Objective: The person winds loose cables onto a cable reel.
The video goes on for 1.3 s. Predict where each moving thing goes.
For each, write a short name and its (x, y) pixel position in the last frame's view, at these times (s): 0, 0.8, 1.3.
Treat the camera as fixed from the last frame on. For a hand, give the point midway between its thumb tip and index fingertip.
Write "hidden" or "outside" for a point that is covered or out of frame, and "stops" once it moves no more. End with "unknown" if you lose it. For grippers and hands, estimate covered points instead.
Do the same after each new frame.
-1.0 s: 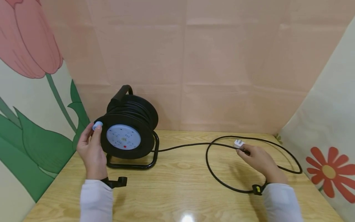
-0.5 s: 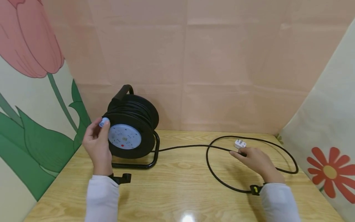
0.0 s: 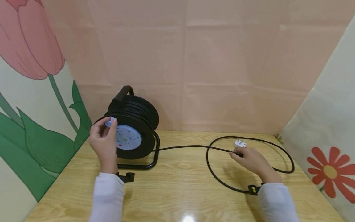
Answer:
left hand: (122, 119) (131, 120) (145, 124)

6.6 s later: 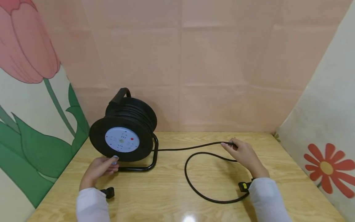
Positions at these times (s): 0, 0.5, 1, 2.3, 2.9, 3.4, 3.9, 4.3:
black cable with white plug: (220, 142) (219, 145) (218, 145) (214, 143) (205, 145) (204, 148) stops
left hand: (126, 160) (122, 158) (117, 155) (104, 141) (102, 134) (106, 127) (109, 125) (115, 122)
right hand: (235, 148) (233, 150) (232, 150) (225, 147) (219, 149) (216, 151) stops

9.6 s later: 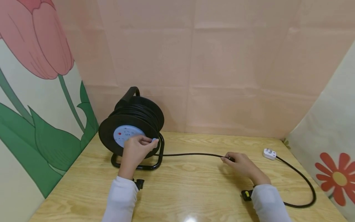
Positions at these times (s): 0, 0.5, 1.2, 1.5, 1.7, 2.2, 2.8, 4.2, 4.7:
left hand: (164, 142) (164, 150) (161, 156) (157, 160) (155, 161) (153, 161) (140, 162) (122, 151) (118, 146)
right hand: (233, 161) (231, 161) (230, 163) (237, 161) (236, 162) (234, 162) (237, 162) (241, 162) (244, 161)

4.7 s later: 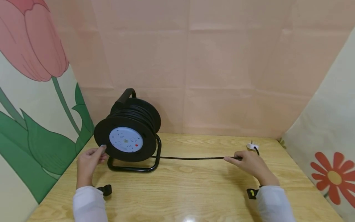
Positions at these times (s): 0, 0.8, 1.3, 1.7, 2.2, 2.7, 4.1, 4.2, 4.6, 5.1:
black cable with white plug: (213, 158) (204, 158) (204, 150) (204, 157) (204, 159) (202, 161) (200, 161) (199, 162) (197, 163) (196, 166)
left hand: (114, 149) (109, 138) (107, 135) (107, 136) (106, 134) (107, 129) (116, 124) (117, 123) (123, 123) (131, 123)
right hand: (241, 162) (246, 160) (247, 152) (252, 161) (254, 160) (252, 166) (248, 167) (247, 167) (244, 166) (240, 167)

